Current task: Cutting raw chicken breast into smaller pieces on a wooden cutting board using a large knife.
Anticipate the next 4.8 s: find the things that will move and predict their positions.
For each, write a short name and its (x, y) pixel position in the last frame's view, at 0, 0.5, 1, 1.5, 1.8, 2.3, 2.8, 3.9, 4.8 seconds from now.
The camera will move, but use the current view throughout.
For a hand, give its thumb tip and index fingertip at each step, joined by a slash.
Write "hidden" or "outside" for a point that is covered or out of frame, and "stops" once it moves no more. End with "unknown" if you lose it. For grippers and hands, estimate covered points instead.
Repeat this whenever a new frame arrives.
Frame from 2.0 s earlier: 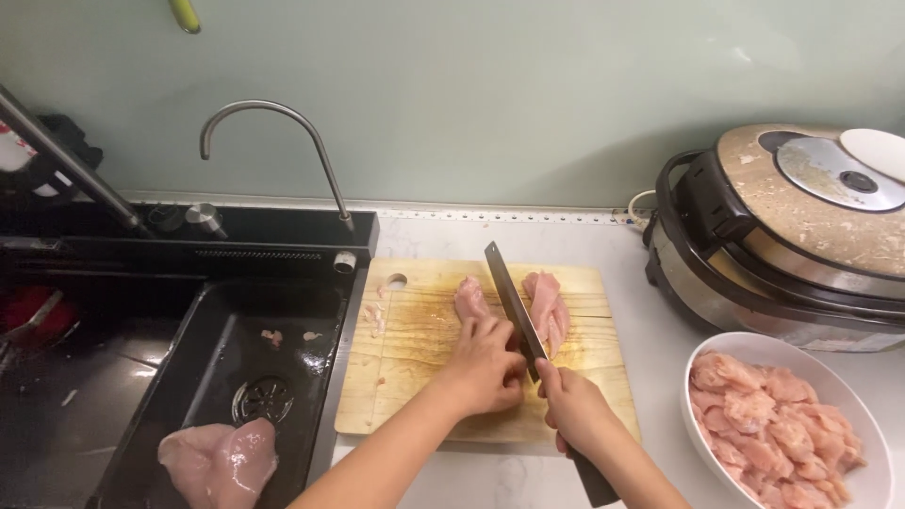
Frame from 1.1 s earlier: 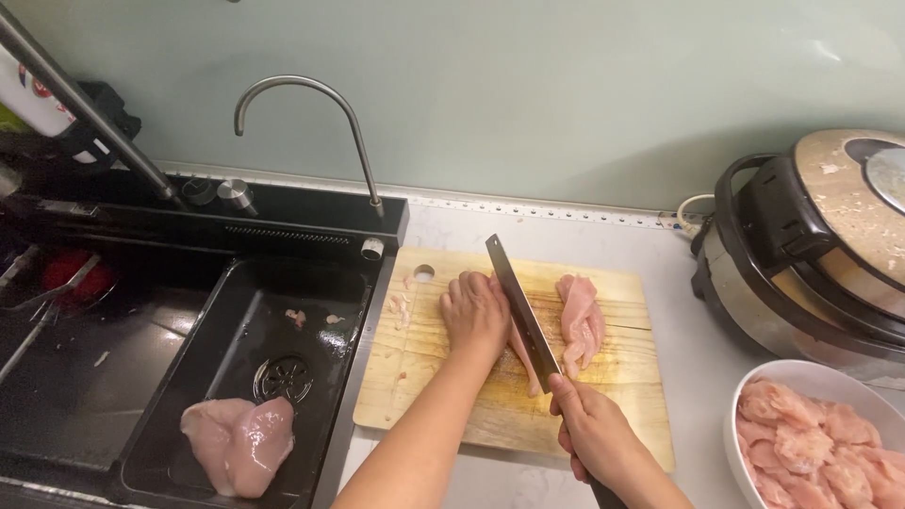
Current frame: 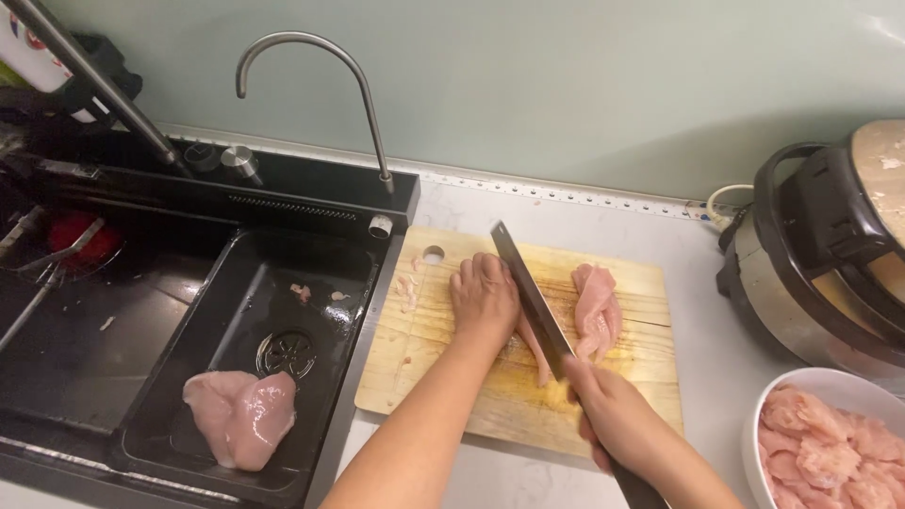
large kitchen knife with black handle: (554, 345) (548, 352) (551, 373) (555, 347) (648, 369) (557, 383) (573, 368) (533, 378) (515, 377)
raw chicken breast portion: (515, 311) (516, 318) (516, 320) (519, 321) (519, 323) (524, 333) (463, 279) (505, 328) hidden
left hand: (506, 274)/(500, 273) (507, 273)/(501, 274) (508, 281)/(502, 277) (511, 281)/(504, 282) (512, 280)/(501, 283) (520, 321)/(518, 306) (490, 288)/(496, 280) (501, 316)/(495, 306) (479, 305)/(470, 305)
right hand: (569, 356)/(572, 402) (564, 369)/(565, 412) (568, 402)/(564, 443) (576, 363)/(566, 404) (669, 389)/(642, 432) (576, 410)/(566, 450) (589, 385)/(580, 424) (540, 400)/(545, 450) (532, 403)/(528, 447)

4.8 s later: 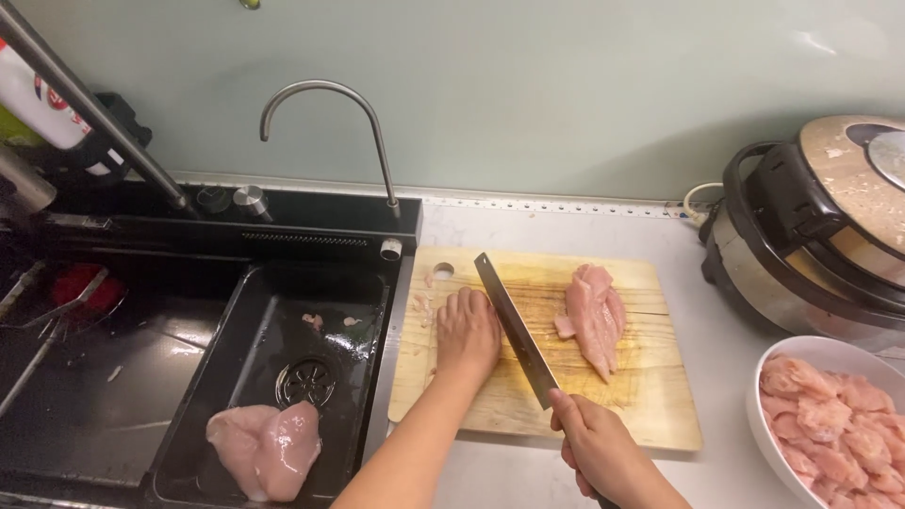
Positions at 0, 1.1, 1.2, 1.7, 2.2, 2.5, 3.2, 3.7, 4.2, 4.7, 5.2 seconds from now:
large kitchen knife with black handle: (536, 369) (523, 366) (520, 365) (502, 323) (537, 345) (513, 364) (580, 341) (630, 338) (591, 414) (614, 394) (586, 424)
small raw chicken piece: hidden hidden hidden hidden hidden hidden hidden (514, 299) (514, 313) (513, 327) (515, 326)
left hand: (493, 309)/(484, 310) (482, 311)/(472, 311) (481, 312)/(473, 308) (480, 319)/(476, 307) (467, 305)/(465, 304) (473, 314)/(466, 310) (480, 314)/(471, 302) (512, 324)/(509, 300) (477, 356)/(469, 314) (465, 349)/(467, 313) (466, 343)/(465, 310)
right hand: (555, 390)/(555, 433) (542, 386)/(543, 428) (537, 384)/(539, 427) (509, 328)/(512, 365) (557, 362)/(551, 404) (529, 384)/(532, 426) (601, 346)/(589, 382) (624, 407)/(626, 373) (610, 454)/(630, 465) (622, 460)/(642, 491) (605, 461)/(628, 483)

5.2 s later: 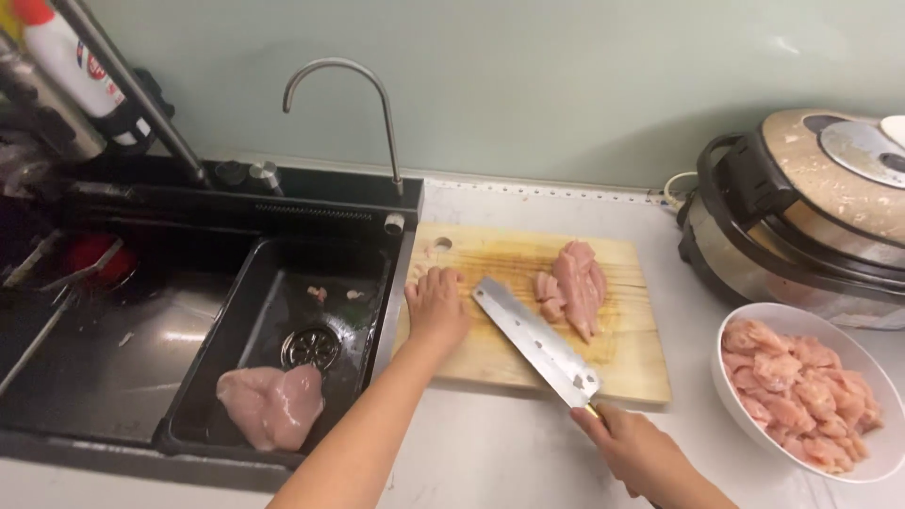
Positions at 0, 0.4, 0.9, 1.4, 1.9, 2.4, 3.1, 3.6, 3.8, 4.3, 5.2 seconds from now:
large kitchen knife with black handle: (564, 372) (580, 323) (587, 325) (625, 333) (617, 330) (600, 328) (560, 355) (587, 310) (610, 308) (629, 323) (592, 306)
small raw chicken piece: (503, 290) (505, 289) (710, 282) hidden hidden hidden hidden hidden hidden hidden hidden
small raw chicken piece: hidden hidden hidden (547, 286) (534, 269) (492, 285) (502, 286) (508, 286) (531, 283) (754, 324) hidden
left hand: (459, 304)/(459, 275) (502, 310)/(509, 291) (713, 315)/(727, 289) (546, 302)/(538, 279) (533, 283)/(534, 272) (484, 299)/(484, 270) (464, 306)/(460, 278) (500, 303)/(503, 267) (525, 304)/(531, 276) (760, 320)/(752, 288) (481, 304)/(469, 279)
right hand: (579, 400)/(599, 424) (591, 345)/(591, 384) (606, 372)/(601, 407) (632, 360)/(627, 402) (626, 364)/(626, 406) (608, 366)/(612, 405) (569, 388)/(584, 428) (599, 338)/(595, 381) (622, 331)/(617, 375) (647, 365)/(635, 392) (596, 355)/(599, 384)

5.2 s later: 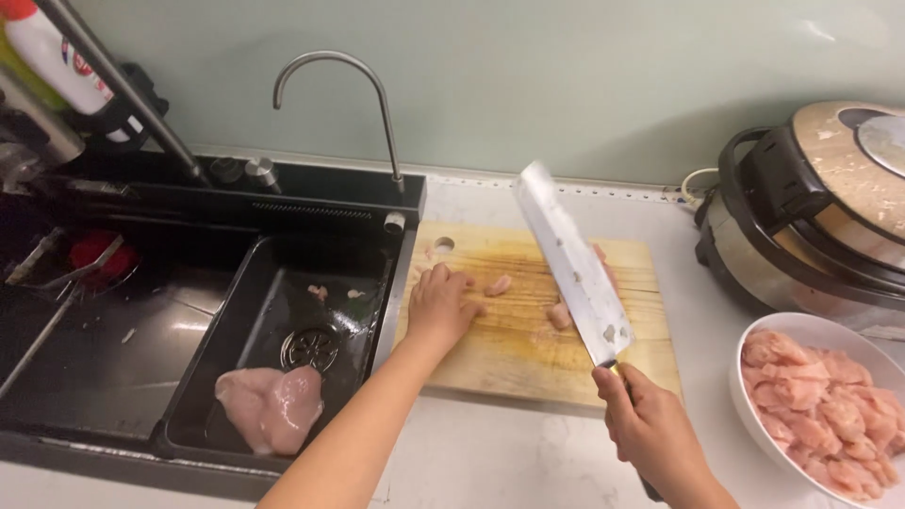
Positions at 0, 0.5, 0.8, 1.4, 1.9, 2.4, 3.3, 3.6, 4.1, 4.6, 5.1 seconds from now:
large kitchen knife with black handle: (597, 317) (563, 359) (603, 305) (634, 312) (601, 336) (598, 347) (611, 342) (619, 344) (617, 334) (625, 337) (610, 331)
small raw chicken piece: (498, 286) (523, 248) (540, 222) (567, 228) hidden hidden hidden hidden hidden hidden hidden
small raw chicken piece: (559, 315) (559, 315) (559, 315) (532, 295) (508, 277) (512, 292) (512, 292) (512, 292) (525, 278) (578, 272) hidden
left hand: (482, 310)/(470, 284) (473, 313)/(466, 289) (556, 348)/(544, 313) (607, 317)/(607, 292) (515, 273)/(518, 270) (465, 299)/(465, 280) (482, 301)/(485, 283) (487, 296)/(490, 279) (522, 302)/(527, 266) (550, 294)/(561, 254) (734, 311)/(736, 287)
right hand: (600, 369)/(603, 399) (567, 398)/(587, 434) (617, 330)/(618, 378) (657, 325)/(658, 380) (626, 343)/(629, 395) (603, 399)/(615, 397) (618, 381)/(633, 421) (620, 391)/(642, 429) (624, 363)/(630, 413) (644, 365)/(641, 415) (630, 370)/(619, 403)

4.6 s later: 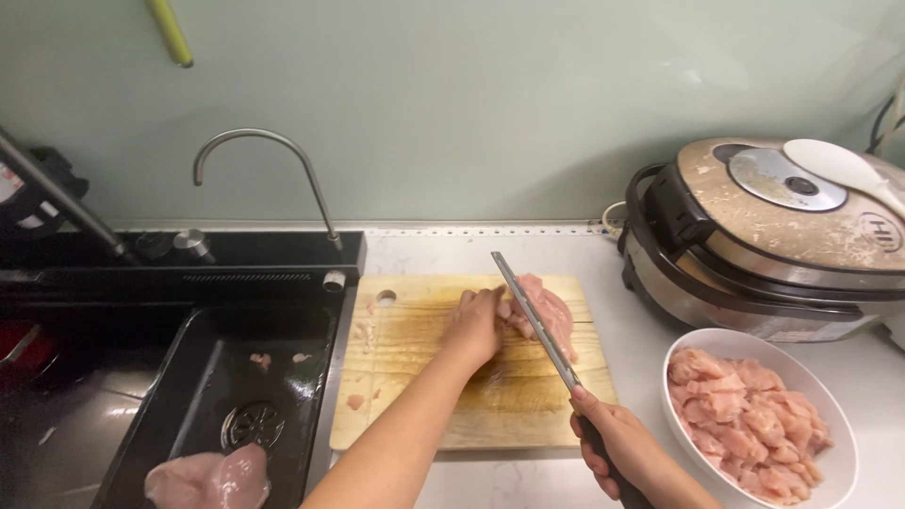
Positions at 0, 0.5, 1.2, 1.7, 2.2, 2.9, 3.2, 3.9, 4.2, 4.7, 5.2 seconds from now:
large kitchen knife with black handle: (560, 361) (550, 355) (563, 357) (538, 343) (585, 350) (587, 352) (585, 350) (523, 393) (527, 400) (560, 387) (559, 424)
small raw chicken piece: hidden hidden hidden hidden hidden hidden (500, 289) (476, 309) (465, 317) (447, 333) (447, 333)
tiny raw chicken scrap: (355, 402) (355, 402) (363, 380) hidden hidden hidden hidden hidden hidden hidden hidden
left hand: (492, 325)/(498, 285) (648, 325)/(648, 302) (358, 391)/(371, 375) (615, 345)/(635, 322) (543, 307)/(548, 294) (534, 322)/(534, 299) (497, 314)/(515, 269) (429, 347)/(418, 312) (427, 356)/(418, 323) (428, 358)/(422, 326) (430, 357)/(426, 328)
right hand: (579, 386)/(583, 436) (571, 392)/(566, 426) (574, 377)/(576, 428) (565, 382)/(563, 424) (594, 377)/(593, 425) (596, 373)/(593, 419) (592, 375)/(591, 422) (534, 429)/(559, 461) (535, 439)/(563, 473) (565, 447)/(588, 474) (579, 464)/(602, 487)

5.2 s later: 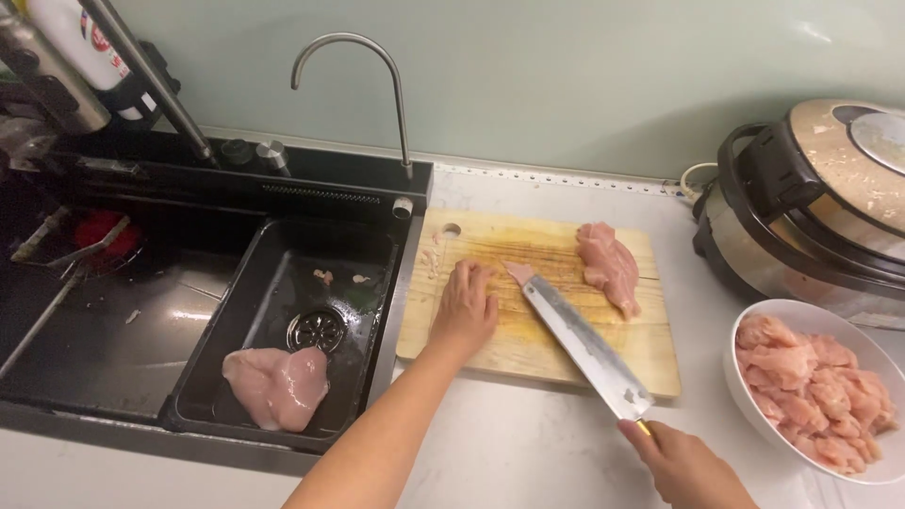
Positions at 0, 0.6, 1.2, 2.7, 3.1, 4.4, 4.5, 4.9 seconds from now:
large kitchen knife with black handle: (612, 379) (621, 342) (624, 370) (593, 336) (576, 327) (595, 351) (608, 332) (621, 323)
small raw chicken piece: (519, 273) (519, 273) (519, 273) (617, 246) (804, 323) hidden hidden hidden
left hand: (493, 298)/(492, 270) (493, 299)/(491, 273) (495, 305)/(493, 277) (608, 293)/(613, 260) (786, 332)/(800, 304) (492, 298)/(492, 277) stops
right hand: (631, 417)/(648, 442) (621, 391)/(629, 417) (635, 421)/(650, 450) (595, 366)/(598, 401) (590, 405)/(588, 421) (616, 383)/(631, 404) (622, 376)/(633, 407) (629, 367)/(635, 404)

